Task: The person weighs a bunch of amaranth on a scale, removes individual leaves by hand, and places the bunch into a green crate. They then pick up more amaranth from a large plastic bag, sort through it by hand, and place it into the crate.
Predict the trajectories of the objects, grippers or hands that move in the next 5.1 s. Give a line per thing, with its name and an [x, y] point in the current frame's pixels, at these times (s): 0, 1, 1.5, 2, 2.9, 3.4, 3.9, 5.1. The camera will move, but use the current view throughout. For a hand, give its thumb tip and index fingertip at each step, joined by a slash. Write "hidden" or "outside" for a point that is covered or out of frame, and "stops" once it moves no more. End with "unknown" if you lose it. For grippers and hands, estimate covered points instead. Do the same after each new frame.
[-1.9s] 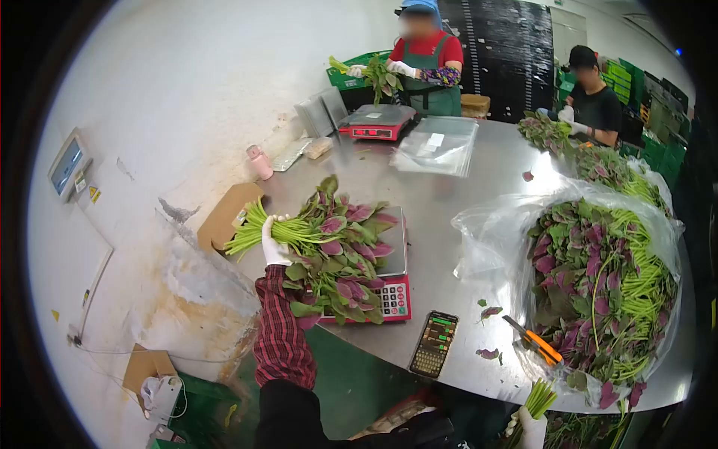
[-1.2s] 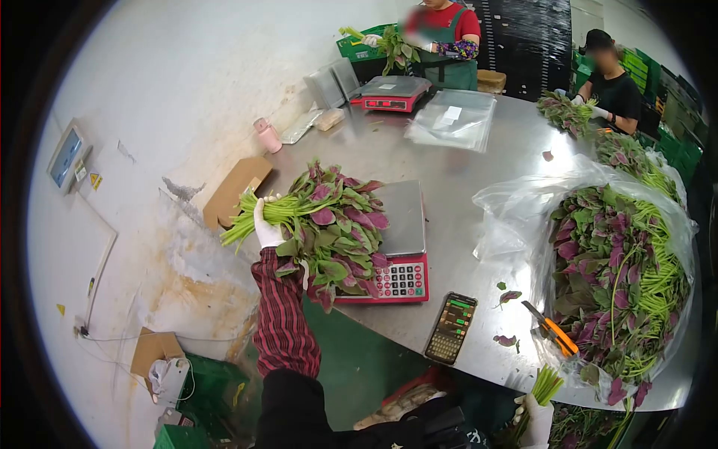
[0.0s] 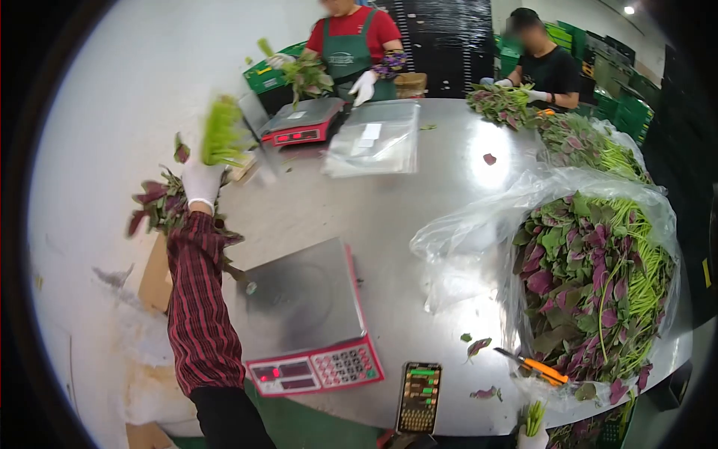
bunch of red amaranth: [196, 185] [303, 207] stops
small bunch of red amaranth: [532, 429] [538, 410] [591, 448] outside [225, 312] [276, 297] [268, 310] [268, 310]
left hand: [220, 159]/[212, 141] [418, 249]/[432, 229] outside/[575, 438] unknown
right hand: [525, 426]/[538, 409] [526, 429]/[536, 412] [580, 434]/[572, 442] unknown

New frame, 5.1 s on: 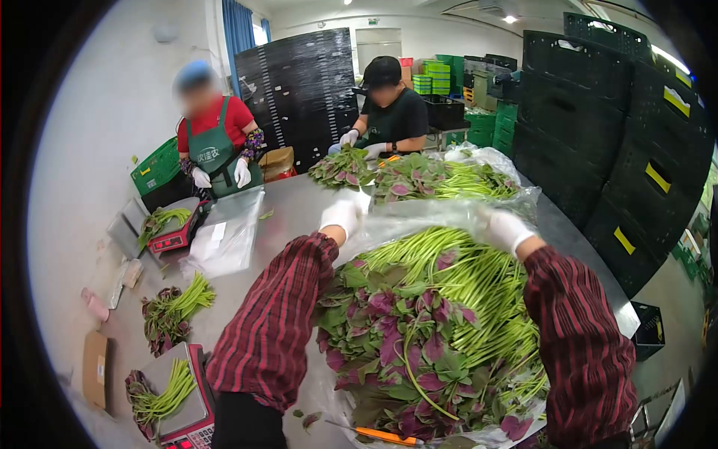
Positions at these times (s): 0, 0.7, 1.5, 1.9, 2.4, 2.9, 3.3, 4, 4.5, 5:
leafy bunch of red amaranth: hidden [406, 258] [399, 246] [400, 256] [370, 264] [165, 260] [172, 355] outside outside outside
large clear plastic bag of amaranth: [426, 320] [441, 322] stops
left hand: [353, 221]/[354, 211] [425, 267]/[422, 227] [397, 256]/[404, 227] [402, 264]/[405, 233] [380, 268]/[369, 241] [147, 237]/[153, 226] [137, 323]/[147, 298] outside outside outside
right hand: [482, 226]/[484, 214] [509, 261]/[520, 262] [532, 319]/[540, 318] [452, 289]/[445, 281] [417, 262]/[420, 260] [418, 258]/[425, 249] [431, 444]/[428, 424] outside outside outside

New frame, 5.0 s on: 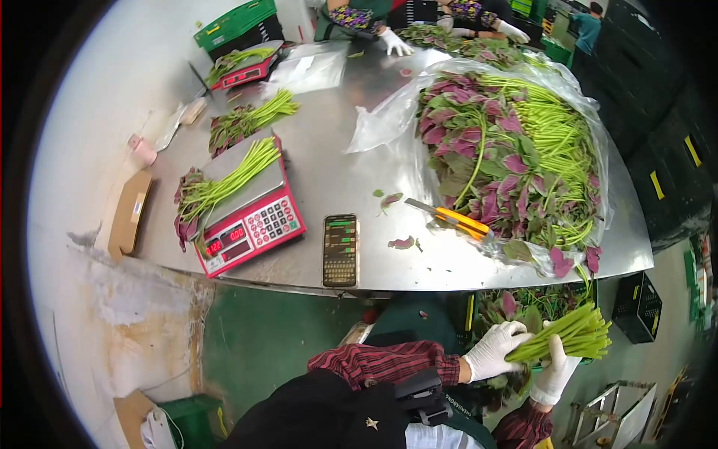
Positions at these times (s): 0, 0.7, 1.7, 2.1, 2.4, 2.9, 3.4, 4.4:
leafy bunch of red amaranth: [532, 350] [504, 368] [503, 356] [505, 343] [489, 328] [487, 324] [491, 343] [574, 347]
left hand: [518, 368]/[530, 334] [510, 390]/[516, 381] [511, 367]/[514, 361] [510, 365]/[519, 345] [494, 355]/[505, 338] [489, 345]/[500, 328] [500, 383]/[509, 379] [510, 381]/[516, 376]
right hand: [549, 338]/[565, 318] [546, 341]/[551, 336] [604, 301]/[566, 296] [551, 295]/[534, 297] [576, 254]/[558, 266] [538, 248]/[533, 260] [504, 387]/[528, 364] [542, 375]/[543, 373]

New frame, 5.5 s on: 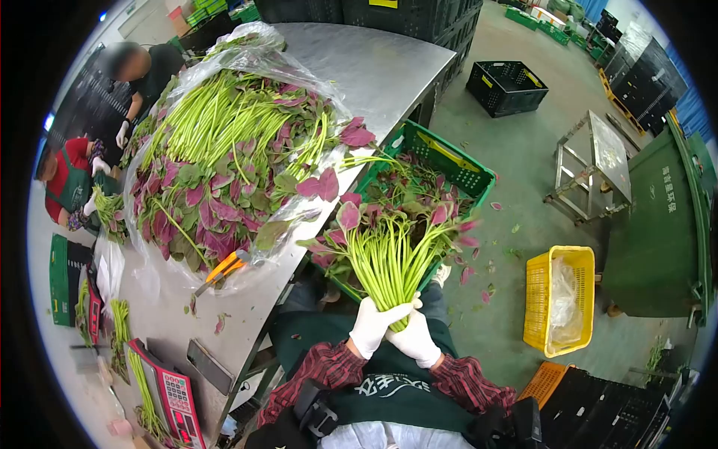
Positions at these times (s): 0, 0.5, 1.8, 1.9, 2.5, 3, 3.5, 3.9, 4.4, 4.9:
leafy bunch of red amaranth: [390, 260] [394, 263] [369, 258] [367, 259] [371, 266] [374, 264] [374, 268] [378, 275] [378, 279] [366, 271]
left hand: [408, 306]/[412, 291] [412, 316]/[412, 294] [377, 312]/[371, 301] [378, 311]/[370, 300] [380, 309]/[368, 303] [373, 319]/[367, 311] [375, 320]/[368, 309] [373, 322]/[370, 311] [366, 326]/[370, 312] [364, 318]/[357, 309]
right hand: [384, 322]/[385, 304] [379, 334]/[378, 310] [451, 218]/[457, 234] [418, 243]/[435, 254] [396, 284]/[401, 282] [371, 270]/[391, 269] [383, 248]/[393, 257] [392, 228]/[390, 233] [379, 258]/[398, 265] [424, 202]/[435, 205]

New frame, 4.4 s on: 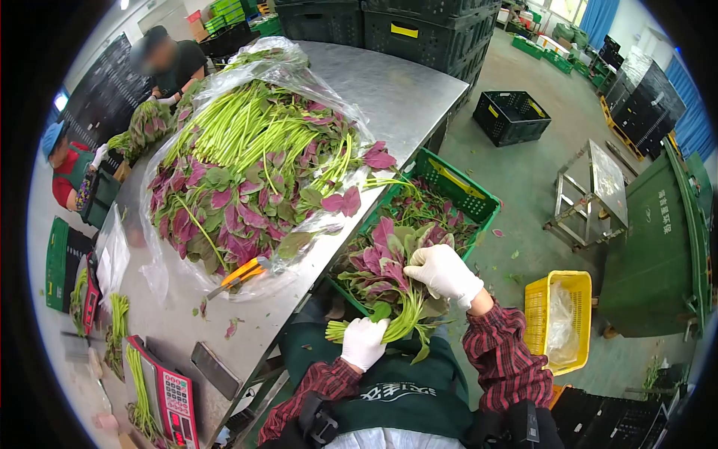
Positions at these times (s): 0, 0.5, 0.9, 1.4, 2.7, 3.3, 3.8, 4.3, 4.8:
leafy bunch of red amaranth: [395, 292] [384, 284] [385, 282] [387, 258] [431, 273] [404, 265] [396, 267] [393, 288] [394, 286]
left hand: [382, 336]/[387, 322] [380, 328]/[374, 320] [382, 328]/[376, 318] [393, 309]/[393, 302] [402, 301]/[429, 312] [425, 298]/[428, 292] [395, 306]/[394, 301] [398, 328]/[393, 309] [396, 320]/[392, 307]
right hand: [404, 269]/[419, 277] [446, 221]/[455, 224] [396, 275]/[411, 275] [494, 257]/[490, 273] [442, 322]/[428, 317] [417, 349]/[405, 352] [402, 339]/[406, 341] [423, 304]/[438, 290] [420, 308]/[430, 303]

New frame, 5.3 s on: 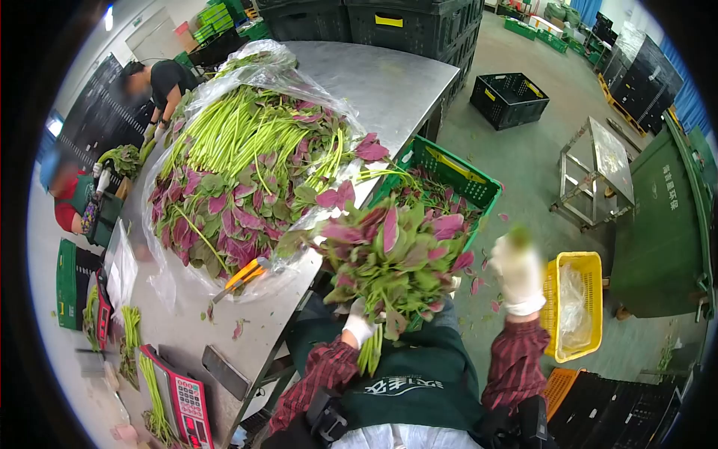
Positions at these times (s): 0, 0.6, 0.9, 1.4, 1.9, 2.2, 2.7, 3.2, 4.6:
leafy bunch of red amaranth: [387, 269] [374, 272] [378, 277] [388, 283] [387, 288] hidden hidden hidden [393, 294]
right hand: [506, 245]/[501, 243] [427, 259]/[438, 244] [447, 263]/[450, 253] [469, 262]/[473, 266] [382, 312]/[398, 306] [409, 281]/[413, 284] [391, 286]/[410, 287] [391, 271]/[395, 244] [398, 282]/[409, 261]

